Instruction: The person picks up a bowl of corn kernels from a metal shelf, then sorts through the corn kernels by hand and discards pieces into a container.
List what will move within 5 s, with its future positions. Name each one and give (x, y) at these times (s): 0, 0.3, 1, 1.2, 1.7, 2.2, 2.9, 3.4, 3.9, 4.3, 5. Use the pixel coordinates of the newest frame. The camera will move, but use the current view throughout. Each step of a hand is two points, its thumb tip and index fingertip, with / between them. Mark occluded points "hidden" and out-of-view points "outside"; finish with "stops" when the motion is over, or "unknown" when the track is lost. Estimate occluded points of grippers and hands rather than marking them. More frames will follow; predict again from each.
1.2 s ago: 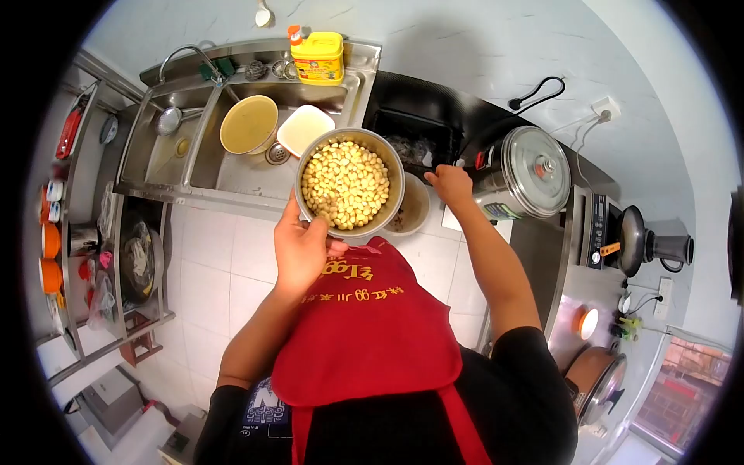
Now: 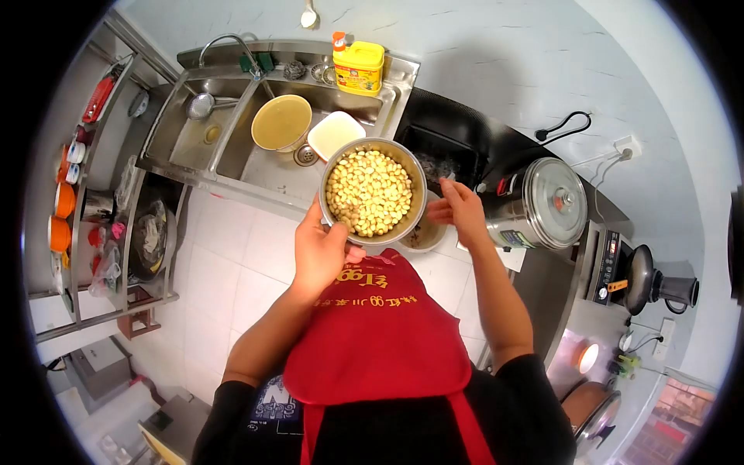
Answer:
metal bowl of corn kernels: (373, 192) (374, 189) (371, 175) (360, 174) (355, 178) (352, 178) (360, 178) (372, 179) stops
left hand: (341, 223)/(335, 195) (341, 218)/(340, 190) (330, 206)/(330, 173) (325, 206)/(325, 174) (320, 217)/(311, 174) (320, 219)/(306, 175) (327, 212)/(324, 181) (338, 209)/(333, 176) stops
right hand: (441, 187)/(440, 181) (410, 207)/(410, 184) (408, 198)/(417, 166) (397, 194)/(405, 166) (350, 174)/(353, 161) (363, 174)/(365, 164) (438, 164)/(436, 159) (462, 179)/(466, 173) (405, 190)/(409, 185) (393, 199)/(392, 196) (463, 191)/(463, 184)

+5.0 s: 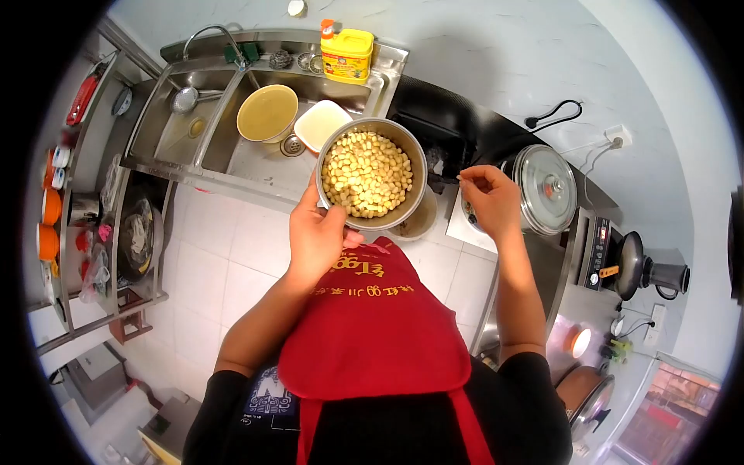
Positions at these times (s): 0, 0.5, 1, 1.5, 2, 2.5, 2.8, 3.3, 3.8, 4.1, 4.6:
right hand: (462, 182)/(462, 175) (469, 169)/(473, 173) (391, 178)/(394, 170) (381, 175)/(385, 172) (379, 186)/(385, 177) (346, 180)/(349, 177) (348, 180)/(350, 178) (455, 168)/(455, 165) (468, 183)/(473, 184) (457, 180)/(454, 174) (420, 195)/(419, 167)

